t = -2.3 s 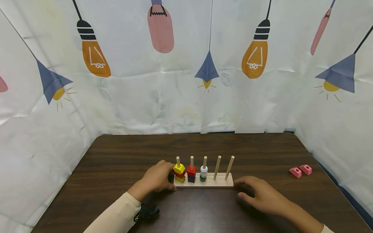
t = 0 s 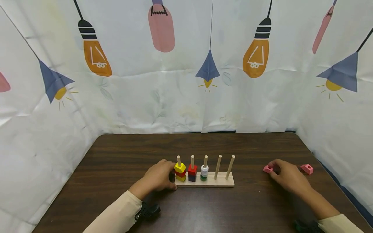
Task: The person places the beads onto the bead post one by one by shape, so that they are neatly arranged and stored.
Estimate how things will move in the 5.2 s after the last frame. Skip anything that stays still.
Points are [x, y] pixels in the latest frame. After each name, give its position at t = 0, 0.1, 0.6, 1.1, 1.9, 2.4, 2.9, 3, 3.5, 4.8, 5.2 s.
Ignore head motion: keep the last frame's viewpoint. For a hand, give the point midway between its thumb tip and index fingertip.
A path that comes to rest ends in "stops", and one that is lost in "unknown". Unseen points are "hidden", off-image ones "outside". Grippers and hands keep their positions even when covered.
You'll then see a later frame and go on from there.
pink trapezoid bead: [268, 170] [264, 168] [249, 159] [241, 151] [223, 153] [219, 158] [218, 167] [218, 167] [216, 176] stops
right hand: [266, 172] [262, 170] [247, 161] [240, 155] [221, 157] [216, 161] [216, 160] [216, 161] [213, 170] [266, 164] [295, 163]

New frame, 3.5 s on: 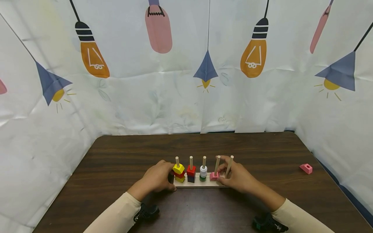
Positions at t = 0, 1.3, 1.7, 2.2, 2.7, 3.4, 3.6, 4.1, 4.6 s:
pink trapezoid bead: [306, 168] [306, 168] [306, 168] [305, 168] [295, 168] [268, 162] [260, 159] [248, 155] [238, 153]
right hand: [212, 170] [265, 164] [294, 163] [304, 168] [294, 169] [266, 163] [260, 161] [248, 157] [239, 155]

